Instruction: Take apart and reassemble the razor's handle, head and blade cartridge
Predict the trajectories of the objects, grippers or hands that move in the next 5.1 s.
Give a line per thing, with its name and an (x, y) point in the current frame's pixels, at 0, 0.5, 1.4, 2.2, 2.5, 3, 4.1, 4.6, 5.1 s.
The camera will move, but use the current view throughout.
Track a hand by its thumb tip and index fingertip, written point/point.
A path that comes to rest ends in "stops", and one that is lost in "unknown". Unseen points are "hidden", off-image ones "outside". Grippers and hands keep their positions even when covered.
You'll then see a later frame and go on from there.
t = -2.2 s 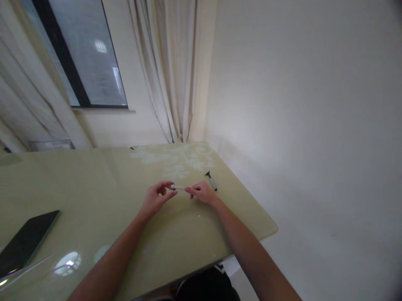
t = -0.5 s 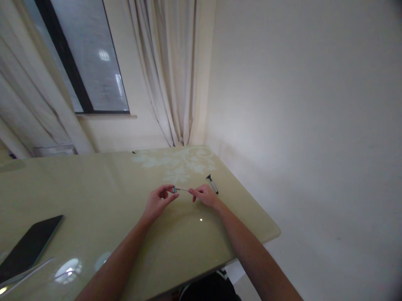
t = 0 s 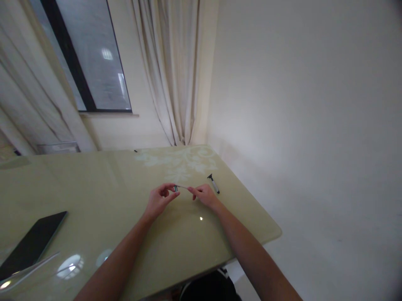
white toothbrush: (188, 188) (188, 188) (187, 187) (191, 188) (192, 190) (191, 189) (221, 171) (226, 178) (226, 180)
razor blade cartridge: (176, 189) (175, 188) (174, 187) (175, 189) (175, 190) (175, 189) (199, 187) stops
left hand: (179, 192)/(176, 187) (178, 191)/(175, 186) (177, 191)/(174, 185) (177, 193)/(175, 187) (177, 193)/(175, 187) (176, 193)/(174, 186) (201, 189)/(197, 186) stops
right hand: (188, 188)/(193, 201) (188, 188)/(193, 200) (187, 187)/(191, 200) (188, 189)/(194, 201) (188, 190)/(195, 201) (188, 189)/(195, 201) (219, 174)/(216, 176) (223, 181)/(221, 183) (224, 183)/(222, 183)

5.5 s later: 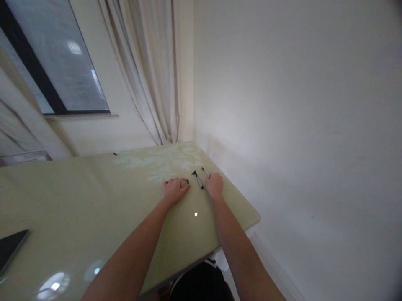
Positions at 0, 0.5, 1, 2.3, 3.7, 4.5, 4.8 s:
white toothbrush: (207, 175) (205, 173) (202, 175) (202, 175) (202, 175) (201, 174) (184, 176)
black and silver razor handle: (199, 180) (199, 180) (199, 180) (197, 177) (145, 189) stops
razor blade cartridge: (188, 181) (188, 182) (188, 182) (188, 183) (125, 198) stops
razor blade cartridge: (193, 172) (193, 172) (193, 172) (194, 173) (144, 185) stops
left hand: (189, 185)/(187, 181) (190, 186)/(185, 178) (179, 206)/(178, 210) (192, 187)/(187, 178) (132, 199)/(128, 196) (131, 195)/(129, 190) (151, 194)/(142, 206)
right hand: (210, 178)/(208, 178) (206, 174)/(205, 171) (169, 195)/(172, 199) (200, 175)/(198, 176) (147, 194)/(144, 193) (209, 175)/(206, 169) (194, 182)/(189, 179)

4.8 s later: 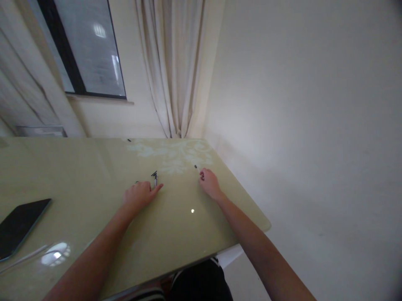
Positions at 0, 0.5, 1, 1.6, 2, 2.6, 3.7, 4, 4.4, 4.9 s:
white toothbrush: (200, 172) (169, 175) (167, 178) (169, 178) (169, 178) (169, 178) (169, 171) stops
black and silver razor handle: (156, 181) (150, 184) (150, 183) (150, 183) (149, 183) (150, 183) (151, 187) (168, 185) (179, 179) (176, 191)
razor blade cartridge: (154, 173) (149, 175) (149, 175) (149, 175) (147, 175) (150, 175) (150, 176) (170, 170) (172, 171) (165, 186)
left hand: (161, 185)/(150, 195) (153, 190)/(146, 198) (153, 188)/(146, 196) (155, 188)/(146, 196) (152, 187)/(146, 195) (154, 187)/(147, 196) (154, 190)/(148, 199) (168, 191)/(164, 199) (161, 182)/(164, 180) (168, 190)/(169, 180)
right hand: (202, 179)/(198, 176) (165, 186)/(163, 182) (168, 186)/(163, 180) (165, 188)/(162, 186) (162, 188)/(161, 187) (161, 185)/(162, 180) (174, 183)/(177, 189) (174, 177)/(169, 185) (178, 176)/(174, 184) (174, 182)/(170, 197)

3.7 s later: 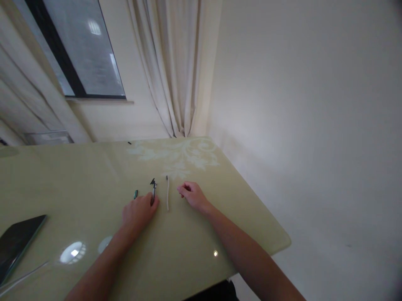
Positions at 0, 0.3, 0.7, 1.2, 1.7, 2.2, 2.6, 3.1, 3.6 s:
black and silver razor handle: (154, 192) (172, 190) (182, 185) (178, 199) (177, 200) (177, 201) (177, 202) (175, 207) (180, 202)
razor blade cartridge: (153, 181) (172, 174) (174, 177) (167, 195) (167, 198) (167, 200) (167, 201) (164, 208) (162, 199)
left hand: (157, 196)/(152, 205) (171, 199)/(167, 206) (163, 190)/(166, 187) (170, 200)/(171, 187) unknown
right hand: (178, 187)/(181, 194) (176, 183)/(172, 191) (180, 184)/(177, 191) (176, 191)/(173, 206) (174, 197)/(176, 210) (174, 199)/(178, 211) (173, 201)/(178, 212) (172, 207)/(177, 217) (177, 195)/(177, 211)

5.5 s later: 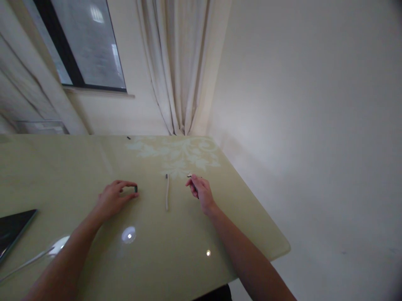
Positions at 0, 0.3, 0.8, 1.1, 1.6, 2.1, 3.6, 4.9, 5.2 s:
black and silver razor handle: (193, 186) (186, 191) (185, 191) (187, 194) (184, 196) (182, 195) (182, 197) hidden (210, 175)
razor blade cartridge: hidden (173, 193) (175, 198) (174, 197) (172, 195) (170, 193) (170, 197) hidden (206, 171)
right hand: (192, 175)/(187, 186) (176, 191)/(173, 193) (176, 198)/(177, 198) (177, 203)/(177, 199) (177, 204)/(175, 198) (176, 197)/(177, 204) (173, 203)/(171, 206) unknown

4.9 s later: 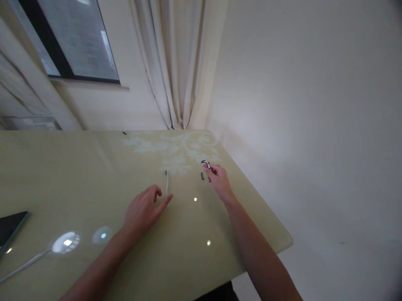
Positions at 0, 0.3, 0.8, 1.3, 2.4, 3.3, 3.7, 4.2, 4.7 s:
white toothbrush: (167, 186) (166, 187) (170, 183) (202, 161) (182, 180) (185, 180) (181, 182) (184, 182) (184, 184)
razor blade cartridge: (202, 176) (202, 176) (202, 176) hidden (175, 187) (181, 195) (181, 194) (166, 184) (166, 185)
left hand: (170, 195)/(160, 198) (167, 199)/(160, 208) (168, 196)/(162, 205) (199, 180)/(195, 187) (175, 193)/(170, 184) (178, 197)/(177, 195) (180, 199)/(180, 187) (168, 189)/(162, 181) (168, 189)/(163, 181)

